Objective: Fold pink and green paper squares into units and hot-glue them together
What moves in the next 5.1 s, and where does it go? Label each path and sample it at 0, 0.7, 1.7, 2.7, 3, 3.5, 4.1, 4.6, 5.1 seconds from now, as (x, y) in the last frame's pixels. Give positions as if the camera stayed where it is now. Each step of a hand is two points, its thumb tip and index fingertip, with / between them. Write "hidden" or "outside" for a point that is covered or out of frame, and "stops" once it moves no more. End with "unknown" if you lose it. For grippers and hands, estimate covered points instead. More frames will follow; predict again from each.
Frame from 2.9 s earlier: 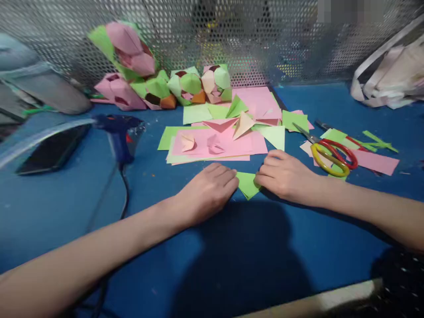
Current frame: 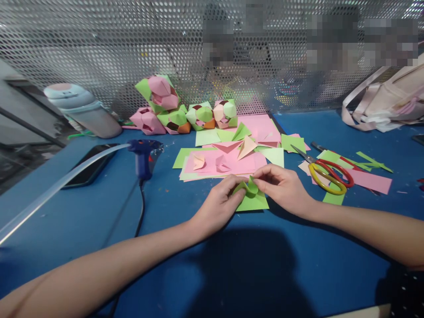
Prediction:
green origami paper square: (251, 194) (250, 197) (247, 197) (246, 200) (246, 199) (247, 199) (249, 196) (247, 203) (246, 189)
left hand: (245, 189)/(250, 186) (248, 190)/(249, 192) (247, 189)/(246, 195) (250, 192)/(248, 192) (247, 190)/(248, 193) (244, 192)/(248, 194) (245, 190)/(253, 188) (244, 193)/(246, 196) (241, 186)/(233, 185)
right hand: (256, 181)/(254, 179) (254, 182)/(252, 184) (253, 189)/(254, 190) (258, 193)/(246, 195) (254, 194)/(246, 191) (253, 190)/(250, 194) (256, 186)/(253, 190) (253, 191)/(251, 194) (253, 183)/(252, 179)

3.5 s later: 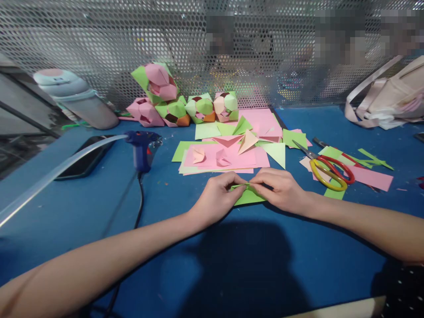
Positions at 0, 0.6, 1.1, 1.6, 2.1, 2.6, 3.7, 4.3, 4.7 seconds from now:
green origami paper square: (248, 193) (250, 190) (248, 197) (247, 183) (248, 190) (250, 190) (249, 188) (251, 192) (252, 194)
left hand: (244, 186)/(248, 188) (246, 184)/(253, 182) (245, 187)/(247, 191) (241, 181)/(234, 179) (246, 182)/(242, 182) (246, 184)/(237, 187) (247, 181)/(239, 186) stops
right hand: (254, 185)/(250, 188) (257, 180)/(254, 184) (254, 185)/(251, 189) (254, 177)/(253, 173) (255, 181)/(248, 183) (254, 173)/(255, 181) (252, 181)/(254, 181) (261, 159)/(254, 171) (248, 183)/(247, 183)

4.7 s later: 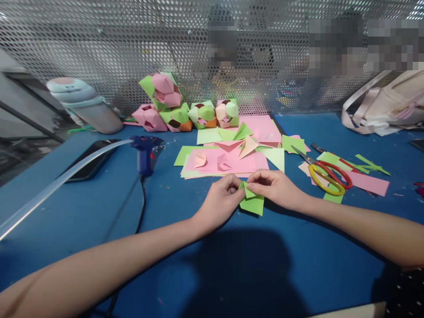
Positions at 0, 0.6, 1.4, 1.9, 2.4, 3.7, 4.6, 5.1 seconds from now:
green origami paper square: (252, 198) (251, 197) (252, 195) (254, 200) (254, 197) (243, 187) (244, 192) (246, 193)

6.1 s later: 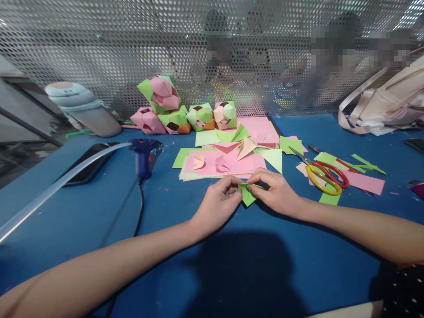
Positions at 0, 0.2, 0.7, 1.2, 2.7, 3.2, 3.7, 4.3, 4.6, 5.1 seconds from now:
green origami paper square: (246, 194) (247, 195) (246, 189) (245, 185) (247, 191) (248, 192) (248, 196) (250, 198) (246, 195) (244, 193)
left hand: (245, 189)/(246, 188) (245, 186)/(245, 190) (242, 183)/(241, 185) (242, 178)/(245, 180) (245, 182)/(251, 182) (247, 184)/(252, 183) (247, 187)/(248, 191) (248, 192)/(248, 192) (244, 190)/(242, 191) (243, 190)/(239, 191)

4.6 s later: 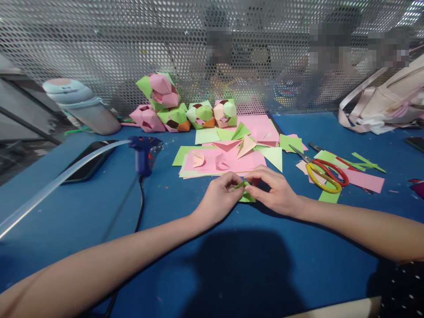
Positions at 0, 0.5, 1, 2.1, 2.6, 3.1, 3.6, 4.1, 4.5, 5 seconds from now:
left hand: (244, 187)/(242, 188) (243, 188)/(239, 188) (244, 194)/(241, 194) (248, 186)/(248, 181) (243, 182)/(252, 180) (244, 186)/(248, 186) (243, 181)/(246, 175) (241, 185)/(245, 176) (241, 181)/(247, 181) (246, 184)/(248, 186)
right hand: (249, 187)/(246, 184) (247, 185)/(247, 188) (248, 186)/(248, 191) (251, 181)/(253, 188) (251, 182)/(252, 189) (249, 184)/(250, 190) (252, 180)/(250, 185) (254, 177)/(254, 184) (250, 180)/(246, 179) (250, 182)/(248, 187)

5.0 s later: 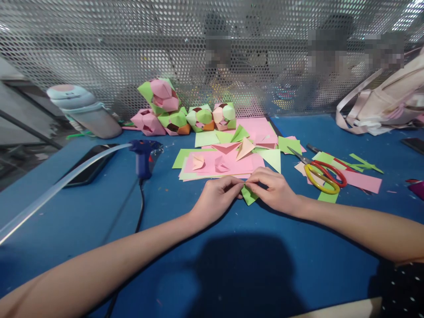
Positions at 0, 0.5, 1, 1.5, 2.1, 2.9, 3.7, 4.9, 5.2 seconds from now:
green origami paper square: (248, 194) (246, 187) (242, 187) (245, 194) (242, 192) (235, 182) (228, 189) (229, 184) (223, 185)
left hand: (245, 186)/(247, 187) (244, 184)/(242, 179) (240, 187)/(238, 183) (243, 194)/(240, 189) (242, 194)/(239, 189) (235, 180)/(238, 171) (228, 185)/(232, 181) (226, 184)/(232, 178) (219, 182)/(227, 178)
right hand: (249, 183)/(247, 189) (251, 179)/(251, 185) (246, 188)/(253, 191) (245, 188)/(249, 191) (245, 190)/(252, 194) (268, 148)/(266, 152) (255, 142)/(259, 149) (278, 152)/(274, 148) (278, 147)/(275, 144)

